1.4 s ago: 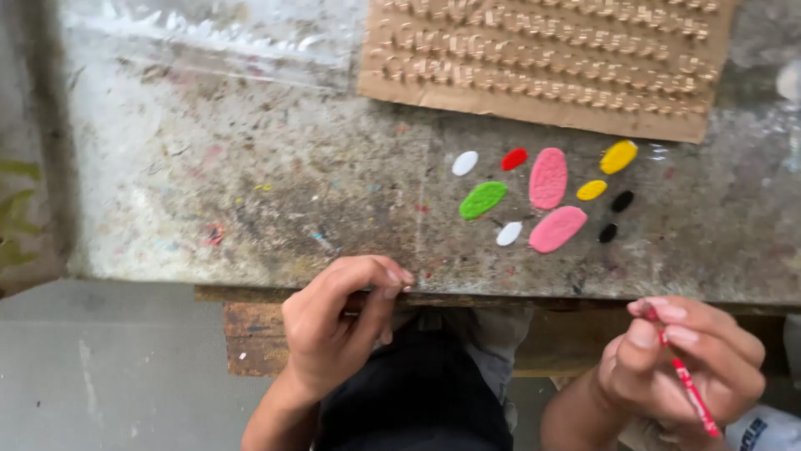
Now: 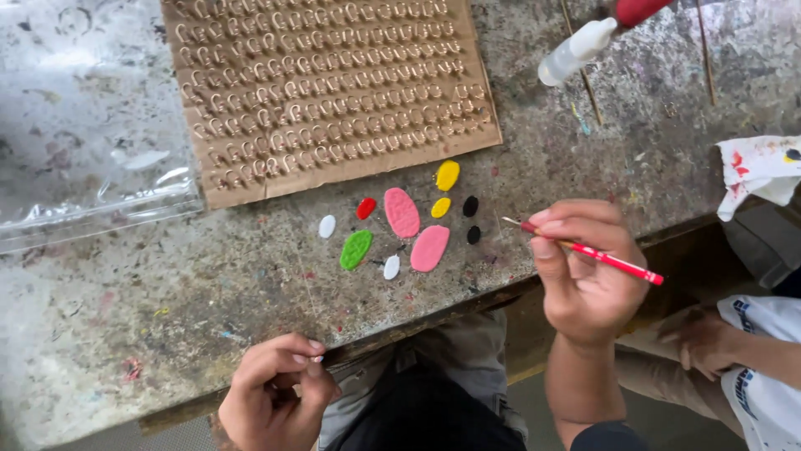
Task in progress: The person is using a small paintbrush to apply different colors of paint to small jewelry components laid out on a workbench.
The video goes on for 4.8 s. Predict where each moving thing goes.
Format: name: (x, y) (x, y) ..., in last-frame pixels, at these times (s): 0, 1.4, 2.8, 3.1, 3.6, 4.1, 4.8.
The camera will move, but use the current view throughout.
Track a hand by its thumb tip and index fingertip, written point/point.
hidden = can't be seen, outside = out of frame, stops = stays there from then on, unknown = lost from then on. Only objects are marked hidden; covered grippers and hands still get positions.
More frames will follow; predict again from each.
small red paintbrush: (588, 252) (381, 369) (373, 373) stops
right hand: (542, 234)/(550, 231) (333, 360)/(340, 358) (331, 364)/(340, 360) stops

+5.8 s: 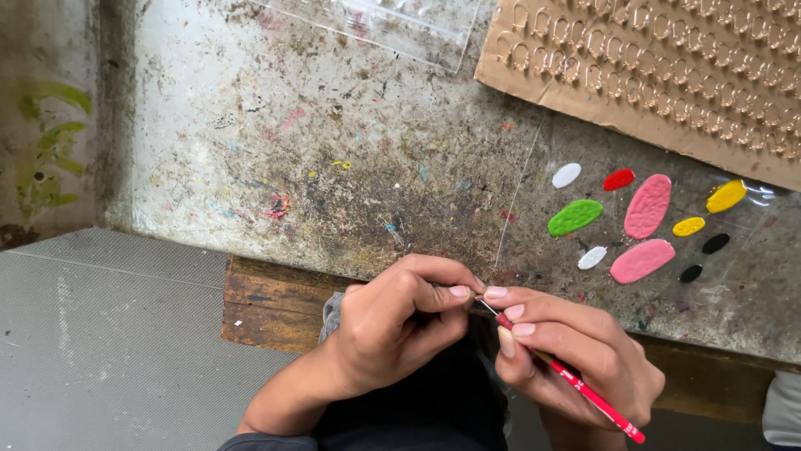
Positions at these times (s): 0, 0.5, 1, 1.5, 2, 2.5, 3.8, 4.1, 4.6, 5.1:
small red paintbrush: (563, 372) (571, 373) (665, 436) outside (783, 428) outside outside stops
small gold jewelry piece: (478, 296) (480, 297) (481, 314) (491, 327) hidden hidden hidden hidden hidden hidden
left hand: (468, 307)/(450, 304) (467, 309)/(450, 303) (465, 309)/(469, 307) (472, 318)/(479, 322) outside outside outside outside outside outside
right hand: (506, 335)/(521, 330) (513, 335)/(532, 334) (604, 393)/(635, 388) (773, 374)/(795, 375) (746, 381)/(758, 376) (775, 387)/(780, 389) (797, 411)/(790, 396) (796, 409)/(792, 398) (792, 404)/(789, 397) (792, 404)/(787, 395)

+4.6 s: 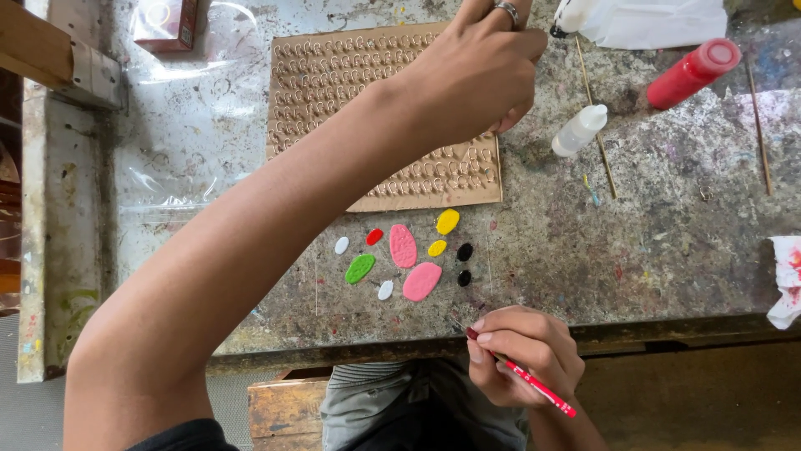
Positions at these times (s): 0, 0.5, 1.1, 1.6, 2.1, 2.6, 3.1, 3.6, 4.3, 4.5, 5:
small red paintbrush: (518, 370) (518, 369) (516, 369) (568, 376) outside (682, 374) (674, 372) (666, 371) (755, 386) outside outside
small gold jewelry piece: (705, 195) (705, 195) (705, 195) (705, 195) (705, 195) (705, 195) (711, 195) hidden hidden hidden (267, 373)
left hand: (500, 122)/(501, 123) (500, 123)/(502, 125) (506, 66)/(503, 94) (372, 305)/(331, 293) (430, 398)/(426, 395) (690, 163)/(719, 173) (689, 164)/(711, 191) (693, 164)/(694, 187) (445, 292)/(451, 300) (324, 338)/(333, 332) (247, 374)/(258, 373)
right hand: (478, 342)/(486, 339) (478, 342)/(486, 338) (475, 343)/(486, 339) (549, 328)/(534, 325) (798, 218)/outside (677, 350)/(677, 351) (665, 347)/(668, 351) (658, 348)/(660, 349) (764, 367)/(769, 361) outside outside

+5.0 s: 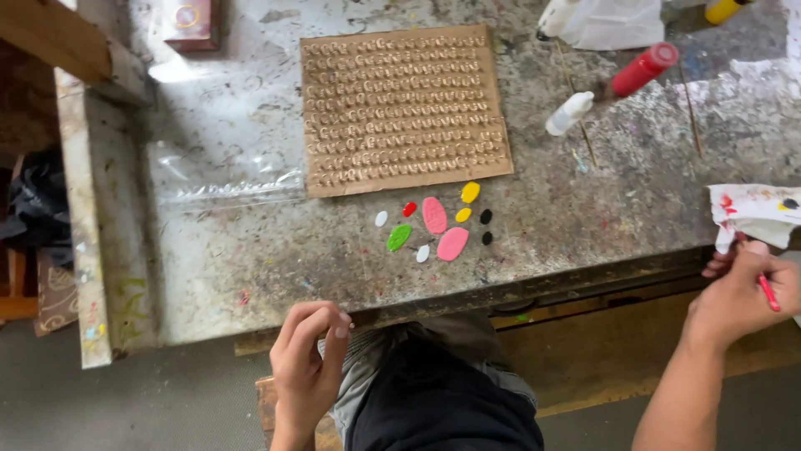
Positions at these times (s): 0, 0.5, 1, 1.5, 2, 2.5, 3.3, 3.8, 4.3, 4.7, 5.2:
small red paintbrush: (760, 276) (651, 260) (537, 244) (524, 244) (458, 311) (399, 315) stops
small gold jewelry piece: (350, 324) (362, 322) (364, 315) (362, 311) (353, 313) stops
left hand: (337, 324)/(343, 325) (347, 325)/(352, 325) (354, 313)/(351, 314) (353, 308)/(349, 309) (343, 311)/(341, 311) stops
right hand: (754, 249)/(739, 259) (619, 238)/(626, 238) (505, 239)/(512, 238) (495, 238)/(501, 236) (429, 309)/(434, 304) (365, 316)/(374, 312) stops

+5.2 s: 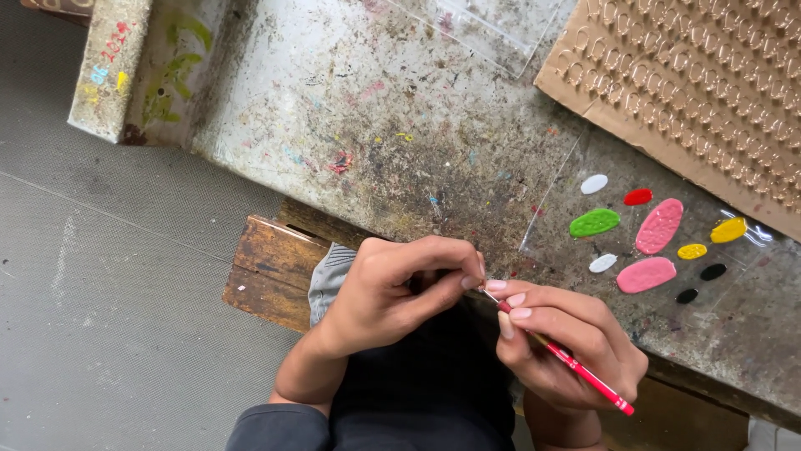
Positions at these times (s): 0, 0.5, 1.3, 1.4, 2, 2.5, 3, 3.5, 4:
small red paintbrush: (561, 353) (715, 401) (795, 386) (800, 420) (575, 357) (561, 351) stops
right hand: (505, 310)/(519, 317) (661, 334)/(668, 342) (737, 332)/(750, 341) (728, 359)/(743, 362) (518, 311)/(527, 318) (509, 312)/(519, 311) stops

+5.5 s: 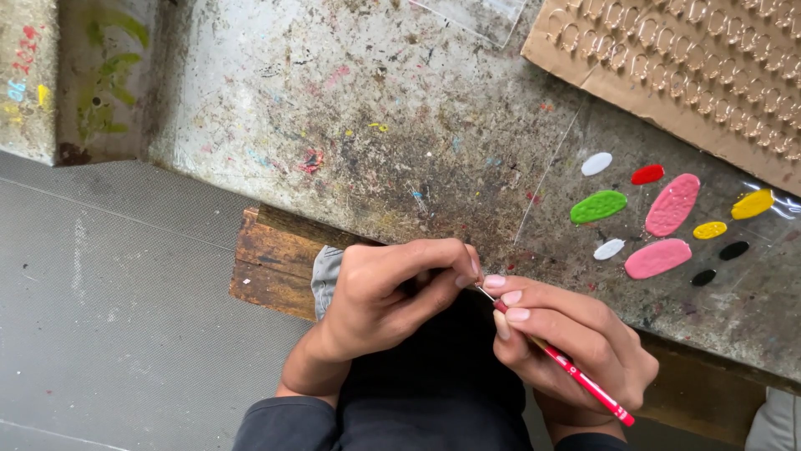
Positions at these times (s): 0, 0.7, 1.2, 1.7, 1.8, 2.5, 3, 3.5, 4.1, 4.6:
small red paintbrush: (558, 357) (561, 360) (630, 408) outside outside outside outside (785, 230) (714, 347) (597, 350)
small gold jewelry piece: (478, 283) (479, 284) (478, 286) (471, 279) (461, 275) (466, 275) (487, 282) (494, 284) (503, 276) (500, 274)
left hand: (461, 275)/(468, 269) (463, 273)/(467, 268) (469, 272)/(465, 278) (460, 264)/(457, 267) (450, 261)/(448, 268) (460, 262)/(451, 272) (483, 276)/(475, 282) (483, 279)/(475, 286) (486, 271)/(478, 276) (484, 275)/(481, 269)
right hand: (501, 318)/(514, 319) (502, 319)/(518, 323) (596, 355)/(609, 376) outside outside outside outside (739, 202)/(760, 193) (637, 304)/(657, 301) (533, 303)/(542, 306)

